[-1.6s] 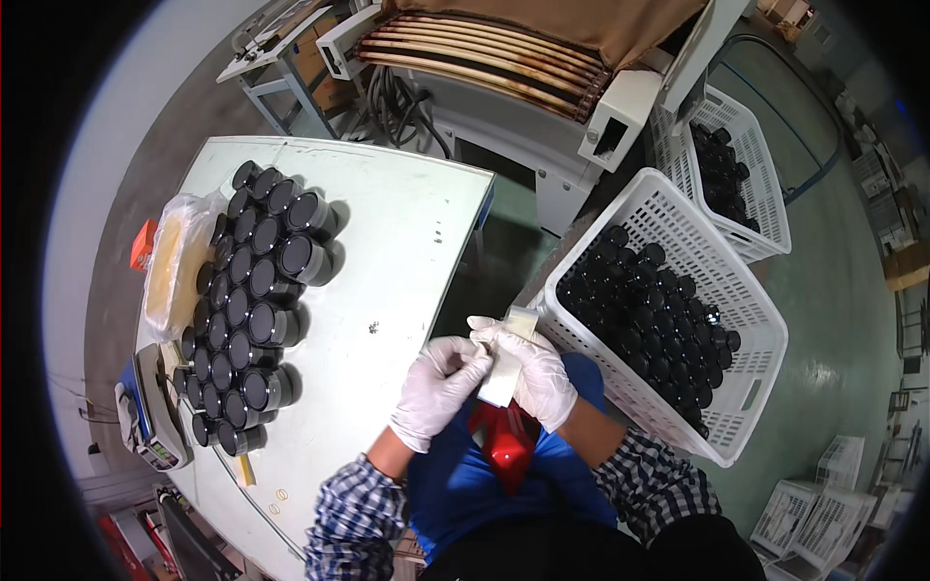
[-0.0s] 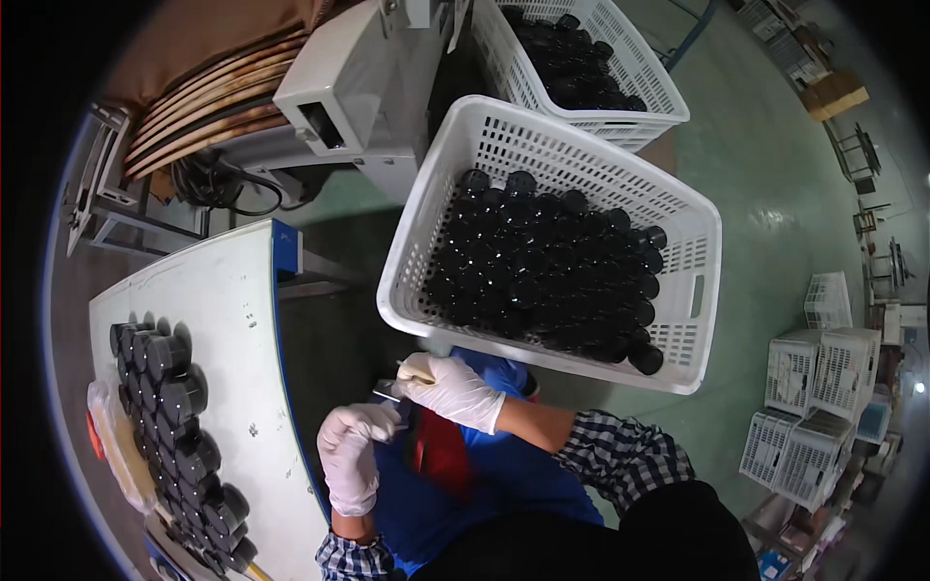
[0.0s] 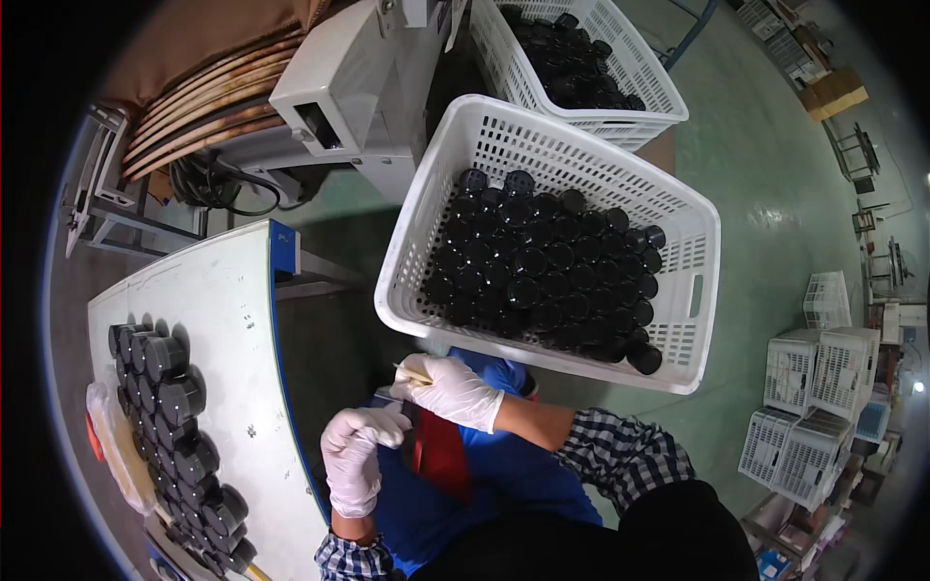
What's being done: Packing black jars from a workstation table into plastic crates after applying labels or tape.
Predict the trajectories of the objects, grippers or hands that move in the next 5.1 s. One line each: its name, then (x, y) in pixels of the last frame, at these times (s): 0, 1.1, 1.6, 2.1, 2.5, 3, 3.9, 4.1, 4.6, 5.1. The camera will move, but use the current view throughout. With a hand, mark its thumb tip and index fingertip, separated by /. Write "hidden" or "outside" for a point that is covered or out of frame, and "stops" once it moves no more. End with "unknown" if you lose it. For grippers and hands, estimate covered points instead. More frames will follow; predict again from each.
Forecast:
stack of clear shrink bands: (413, 375) (527, 272) (294, 455) (278, 501) (307, 491) (303, 512) (309, 492) (314, 491) (323, 483) (345, 485)
black-lidded jar: hidden hidden (292, 453) (278, 503) stops
clear shrink band: (389, 407) (362, 432) (299, 533) (282, 550) (269, 515) (267, 513) hidden hidden hidden hidden
left hand: (367, 418)/(376, 428) (349, 429)/(362, 433) (276, 528)/(282, 523) (272, 552)/(274, 543) (286, 534)/(282, 534) (286, 523)/(275, 515) (300, 509)/(249, 491) (294, 512)/(244, 493) (297, 503)/(246, 487) (293, 510)/(235, 512)
right hand: (396, 387)/(403, 386) (533, 298)/(537, 256) (317, 468)/(285, 428) (301, 521)/(256, 478) (310, 518)/(284, 478) (306, 517)/(260, 495) (307, 504)/(278, 483) (310, 500)/(281, 481) (320, 497)/(296, 474) (320, 485)/(313, 478)

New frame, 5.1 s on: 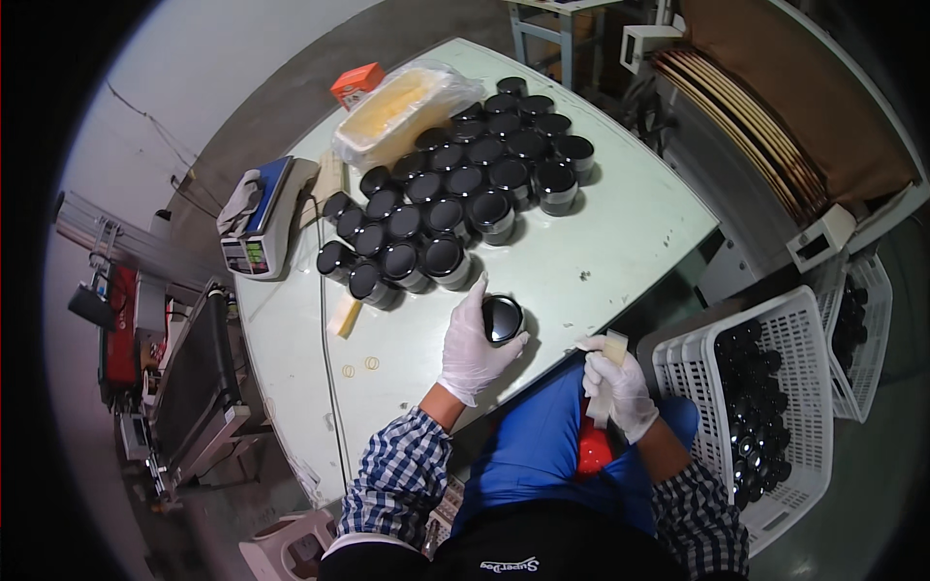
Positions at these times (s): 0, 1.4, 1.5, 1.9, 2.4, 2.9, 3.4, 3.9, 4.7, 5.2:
stack of clear shrink bands: (606, 378) (630, 386) (639, 384) (672, 397) (739, 406) (732, 405) (780, 342) (545, 318) (580, 333) (595, 344)
black-lidded jar: (501, 320) (413, 306) stops
black-lidded jar: hidden hidden hidden hidden hidden hidden (761, 348) (542, 320) (527, 325) (531, 333)
clear shrink band: hidden (615, 376) (623, 371) (644, 377) (654, 386) (658, 389) (628, 354) (498, 337) (535, 325) hidden
left hand: (522, 339)/(480, 276) (619, 375)/(613, 380) (622, 374)/(616, 379) (622, 341)/(621, 359) (648, 365)/(645, 376) (655, 378)/(657, 389) (624, 348)/(625, 359) (493, 325)/(497, 330) (543, 360)/(536, 348) (550, 358)/(553, 304)
right hand: (591, 356)/(584, 347) (617, 365)/(614, 359) (624, 365)/(622, 362) (667, 382)/(650, 395) (728, 409)/(740, 413) (721, 417)/(741, 402) (752, 369)/(774, 331) (544, 352)/(552, 286) (556, 337)/(556, 321) (570, 349)/(568, 338)

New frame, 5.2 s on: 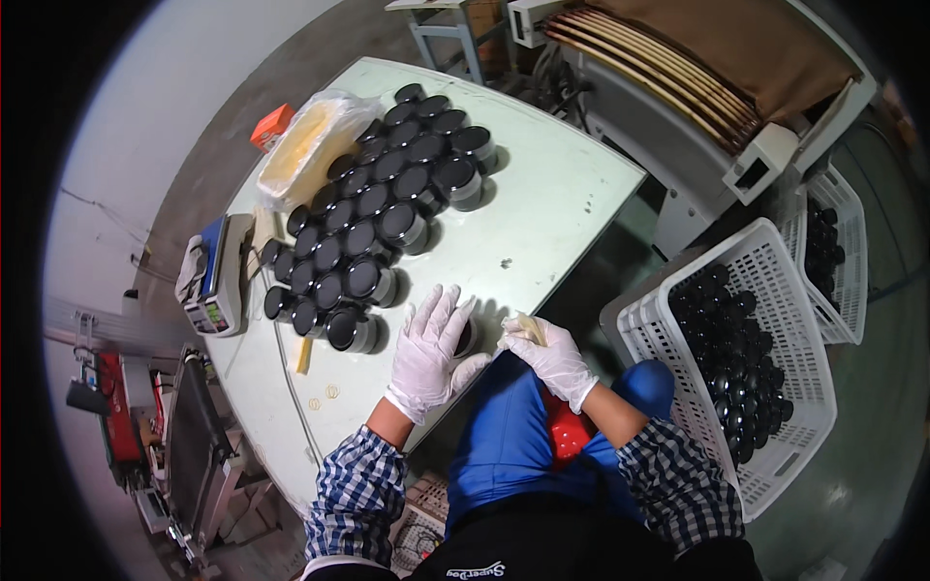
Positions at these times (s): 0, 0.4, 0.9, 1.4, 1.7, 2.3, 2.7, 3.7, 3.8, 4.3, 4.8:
stack of clear shrink bands: (530, 330) (693, 298) (733, 314) (727, 313) (750, 300) (476, 311) (486, 345) (506, 374) (501, 375) (504, 376) (507, 386)
black-lidded jar: (459, 334) (446, 333) (458, 304) (456, 227) (449, 222) stops
black-lidded jar: hidden hidden (740, 303) (736, 305) (746, 296) (477, 315) (452, 324) stops
left hand: (482, 355)/(468, 302) (467, 351)/(442, 298) (477, 317)/(451, 256) (477, 240)/(447, 178) (492, 244)/(465, 191) (444, 351)/(433, 326) (452, 350)/(445, 330) (482, 373)/(479, 378) (486, 375)/(484, 380) (471, 372)/(473, 370) (461, 371)/(468, 370)
right hand: (505, 341)/(504, 330) (677, 303)/(681, 302) (725, 321)/(742, 315) (722, 325)/(739, 311) (734, 312)/(751, 291) (483, 339)/(480, 284) (464, 305)/(452, 313) (485, 341)/(483, 338) (476, 342)/(476, 339) (483, 344)/(483, 346) (476, 364)/(479, 363)

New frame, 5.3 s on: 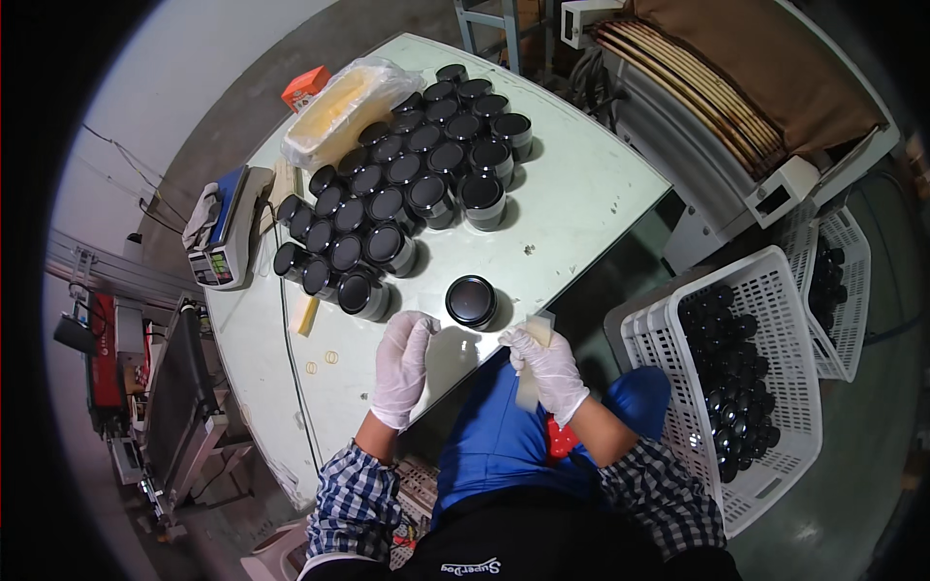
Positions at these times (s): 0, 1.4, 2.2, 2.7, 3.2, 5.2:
stack of clear shrink bands: (533, 363) (711, 362) (723, 366) (762, 350) (509, 280) (509, 366)
black-lidded jar: (471, 302) (441, 297) (474, 301) (473, 300) (362, 359) (333, 364)
black-lidded jar: hidden hidden (720, 359) (746, 347) (501, 293) (445, 297)
clear shrink band: (443, 343) (426, 299) hidden hidden hidden hidden
left hand: (429, 324)/(439, 330) (437, 316)/(436, 299) (490, 323)/(465, 263) (490, 318)/(463, 260) (386, 363)/(339, 325) (430, 347)/(442, 363)
right hand: (510, 330)/(506, 337) (698, 366)/(709, 363) (717, 369)/(734, 370) (738, 357)/(758, 339) (510, 321)/(529, 277) (470, 352)/(477, 355)

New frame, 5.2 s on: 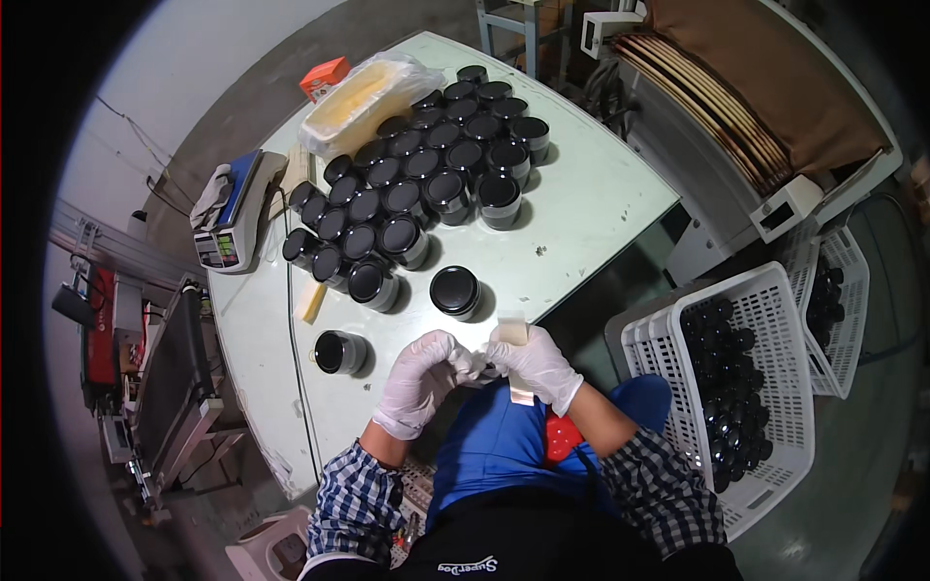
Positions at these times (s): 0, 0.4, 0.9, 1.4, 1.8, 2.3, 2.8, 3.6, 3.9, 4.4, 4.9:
stack of clear shrink bands: (517, 363) (644, 348) (718, 427) (728, 413) (736, 401) (746, 385) (610, 281) (521, 337) (534, 352) (549, 352) (556, 344)
black-lidded jar: (455, 292) (455, 292) (455, 292) (455, 292) (466, 295) (470, 292) (466, 291) (366, 342) stops
black-lidded jar: hidden hidden hidden hidden hidden (736, 385) (592, 292) (471, 268) stops
clear shrink band: (477, 369) (428, 304) (438, 284) (455, 294) (463, 293) hidden hidden hidden hidden hidden hidden
clear shrink band: hidden hidden hidden hidden hidden hidden hidden hidden hidden (513, 367) (444, 299)
left hand: (442, 338)/(453, 355) (435, 307)/(434, 306) (439, 298)/(437, 302) (460, 319)/(462, 309) (463, 312)/(469, 300) (482, 308)/(473, 265) (489, 311)/(473, 261) (499, 348)/(483, 327) (530, 344)/(528, 330) (508, 333)/(513, 341) (434, 287)/(447, 294)
right hand: (480, 347)/(486, 351) (654, 304)/(647, 316) (712, 424)/(716, 430) (698, 410)/(717, 415) (696, 409)/(716, 405) (732, 389)/(748, 388) (592, 316)/(607, 268) (531, 268)/(497, 304) (542, 301)/(510, 318) (523, 332)/(520, 331) (548, 307)/(541, 328)

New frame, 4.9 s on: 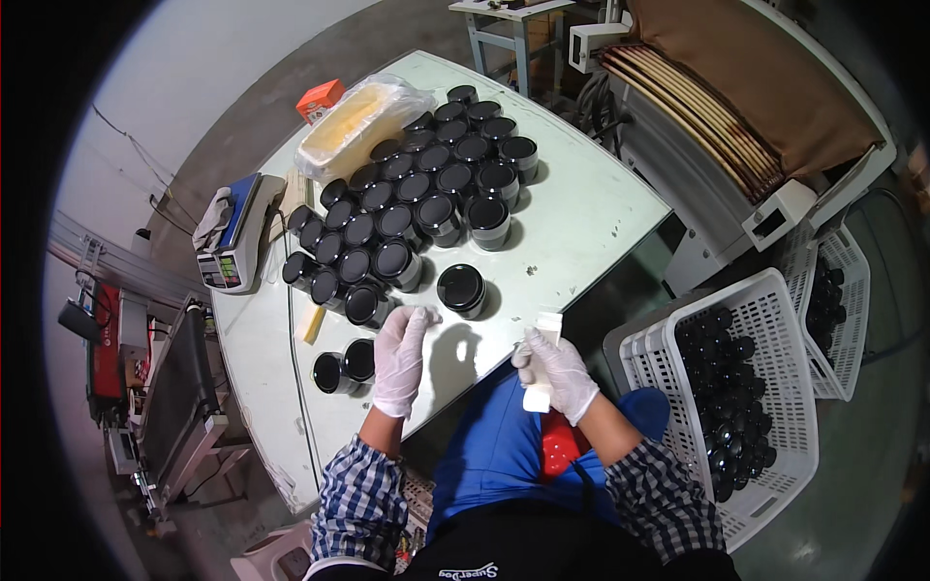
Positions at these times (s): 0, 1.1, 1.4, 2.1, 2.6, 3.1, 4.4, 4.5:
stack of clear shrink bands: (543, 363) hidden hidden (696, 311) (520, 272) (517, 297) (532, 367) (533, 367)
black-lidded jar: (462, 290) (451, 290) (453, 283) (460, 274) (441, 295) (376, 343) stops
black-lidded jar: hidden hidden hidden (680, 316) (521, 275) (449, 289) stops
clear shrink band: (432, 322) (437, 289) (444, 281) hidden hidden hidden hidden hidden
left hand: (421, 311)/(435, 318) (450, 305)/(440, 273) (460, 306)/(446, 262) (484, 286)/(460, 243) (469, 307)/(449, 262) (403, 343)/(376, 301) (473, 335)/(482, 349) (459, 335)/(469, 352)
right hand: (534, 327)/(528, 348) (673, 436)/(685, 416) (682, 438)/(703, 417) (681, 342)/(700, 291) (521, 301)/(529, 251) (501, 264)/(486, 281) (511, 347)/(502, 351) (512, 344)/(503, 352)

